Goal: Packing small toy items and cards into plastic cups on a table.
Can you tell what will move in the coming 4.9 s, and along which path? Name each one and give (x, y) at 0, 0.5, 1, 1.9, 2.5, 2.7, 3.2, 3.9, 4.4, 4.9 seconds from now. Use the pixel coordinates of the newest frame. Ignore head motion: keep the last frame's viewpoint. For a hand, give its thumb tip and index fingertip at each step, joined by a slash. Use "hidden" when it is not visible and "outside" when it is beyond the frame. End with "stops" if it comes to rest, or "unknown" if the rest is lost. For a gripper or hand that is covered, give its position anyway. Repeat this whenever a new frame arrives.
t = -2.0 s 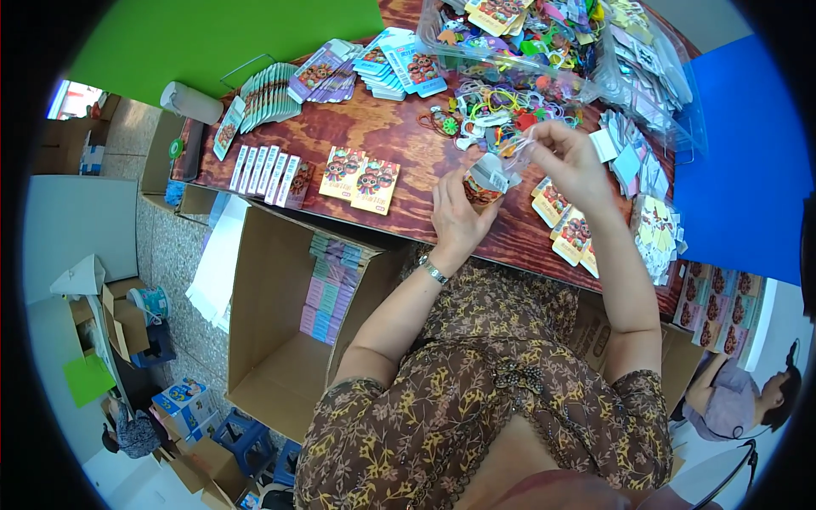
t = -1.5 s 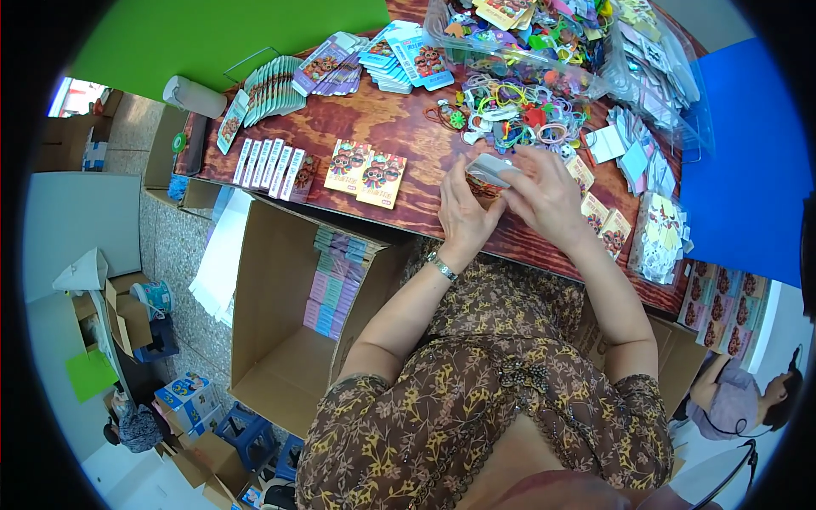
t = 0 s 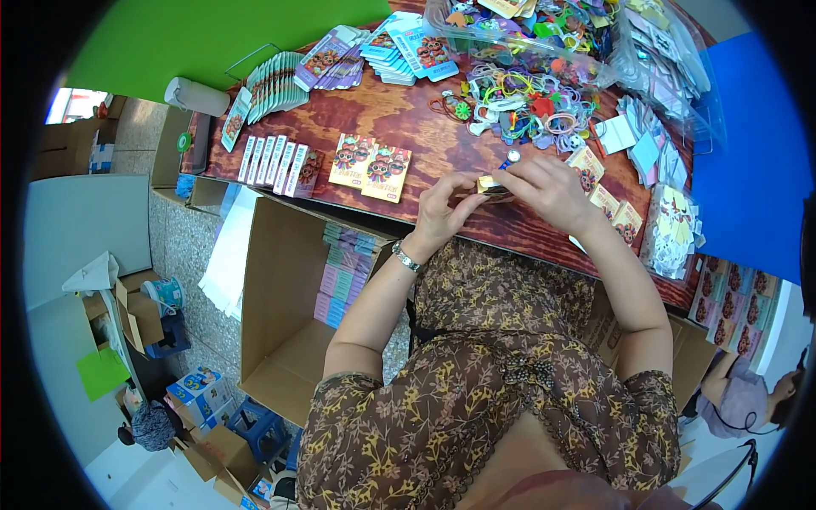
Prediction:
yellow cartoon box: (492, 186) (499, 191) (492, 191) (413, 185) stops
yellow cartoon box: (584, 170) (584, 170) (584, 170) (586, 186) (562, 205) (555, 201) (531, 188) (523, 201) (526, 193) (532, 188)
white card packet: (616, 134) (616, 134) (616, 134) (616, 134) (616, 134) (618, 140) (557, 181) (506, 197) (501, 189) (507, 185)
left hand: (482, 198)/(473, 180) (486, 200)/(488, 190) (485, 204)/(485, 185) (522, 225)/(507, 174) (520, 218)/(504, 175) (516, 215)/(500, 172) (509, 202)/(489, 158) (504, 216)/(481, 175) (502, 210)/(477, 172) (508, 207)/(481, 163)
right hand: (517, 190)/(502, 174) (521, 209)/(508, 190) (514, 202)/(504, 186) (581, 170)/(585, 141) (606, 142)/(620, 110) (617, 138)/(625, 119) (564, 173)/(560, 160) (533, 185)/(530, 172) (596, 132)/(604, 129) (617, 164)/(617, 157)

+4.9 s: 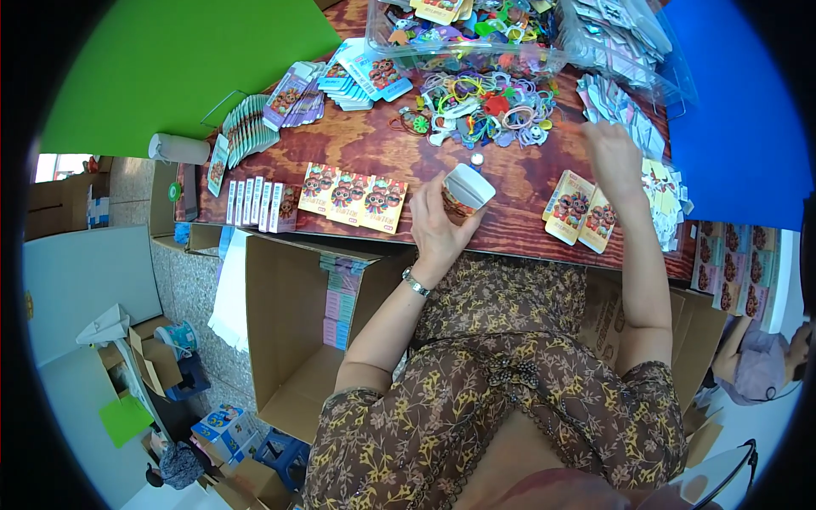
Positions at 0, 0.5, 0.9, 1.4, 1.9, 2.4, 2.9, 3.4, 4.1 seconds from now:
yellow cartoon box: (465, 193) (456, 206) (464, 205) (493, 201) (490, 200) (488, 201) (491, 197) (486, 189) (491, 200)
small pale yellow sticker: hidden hidden hidden hidden (657, 214) (666, 204) (494, 189) hidden hidden
left hand: (479, 210)/(444, 173) (471, 222)/(433, 185) (476, 219)/(446, 186) (501, 218)/(475, 179) (500, 218)/(471, 178) (499, 217)/(472, 179) (505, 211)/(478, 171) (502, 208)/(466, 168) (476, 220)/(476, 200)
right hand: (583, 146)/(582, 139) (484, 171)/(482, 157) (488, 173)/(483, 160) (642, 187)/(647, 181) (654, 217)/(659, 214) (658, 212)/(662, 213) (502, 197)/(504, 175) (505, 201)/(501, 182) (508, 209)/(499, 192)

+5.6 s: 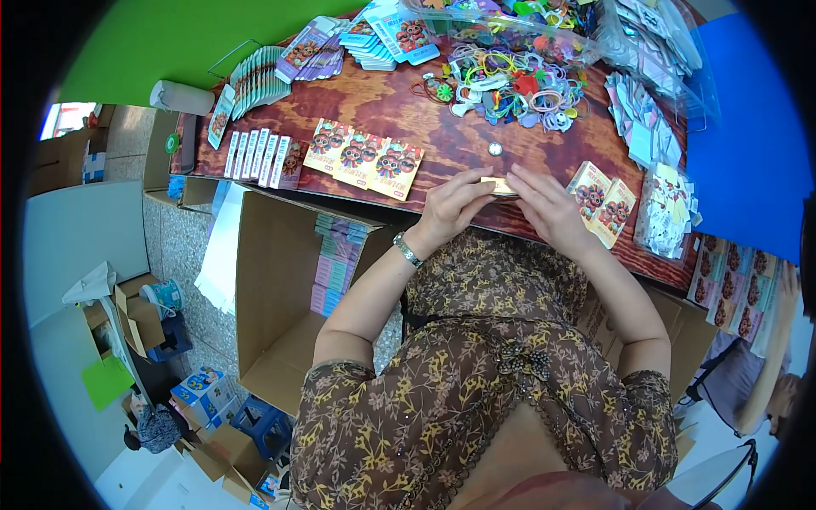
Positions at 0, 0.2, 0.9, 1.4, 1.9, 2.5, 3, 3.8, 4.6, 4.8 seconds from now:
yellow cartoon box: (500, 187) (500, 186) (449, 175) (431, 155) (474, 159) (472, 166) (464, 163) (429, 174) stops
yellow cartoon box: (588, 194) (588, 194) (588, 194) (588, 194) (588, 194) (588, 194) (588, 194) (576, 200) (512, 204) (512, 191)
left hand: (489, 198)/(492, 184) (492, 196)/(493, 183) (459, 190)/(442, 144) (432, 141)/(421, 124) (452, 146)/(461, 140) (454, 159)/(450, 142) (479, 173)/(446, 123) (345, 182)/(353, 149) (531, 230)/(506, 154) (511, 208)/(503, 161)
right hand: (521, 204)/(511, 177) (523, 199)/(512, 175) (523, 189)/(524, 152) (570, 195)/(575, 146) (493, 195)/(502, 178) (500, 190)/(505, 182) (508, 193)/(506, 170) (576, 203)/(576, 152) (519, 177)/(500, 168) (577, 144)/(583, 120)

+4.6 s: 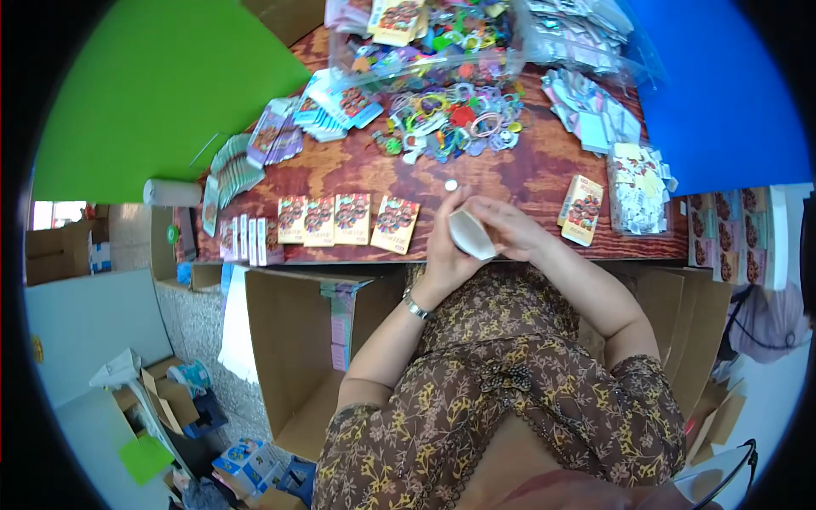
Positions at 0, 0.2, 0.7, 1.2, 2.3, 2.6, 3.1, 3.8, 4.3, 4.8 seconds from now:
yellow cartoon box: (471, 233) (472, 220) (481, 203) (469, 217) (474, 218) (470, 210) (473, 211) (495, 216) stops
light blue card packet: (592, 131) (592, 131) (564, 139) (486, 206) (477, 214) (474, 205) (470, 209) (487, 214) stops
small panda toy: hidden hidden hidden hidden (512, 159) (500, 172) hidden hidden hidden hidden
left hand: (498, 252)/(452, 189) (477, 236)/(454, 196) (485, 226)/(457, 189) (478, 236)/(452, 194) (481, 242)/(450, 200) (479, 235)/(448, 195) (480, 232)/(448, 192) (488, 236)/(465, 192) stops
right hand: (474, 205)/(457, 201) (526, 155)/(526, 129) (571, 142)/(569, 132) (503, 192)/(504, 181) (522, 166)/(517, 149) (512, 180)/(504, 160) (527, 201)/(517, 180) (627, 201)/(634, 181) (630, 195)/(642, 191) (646, 181)/(645, 168)

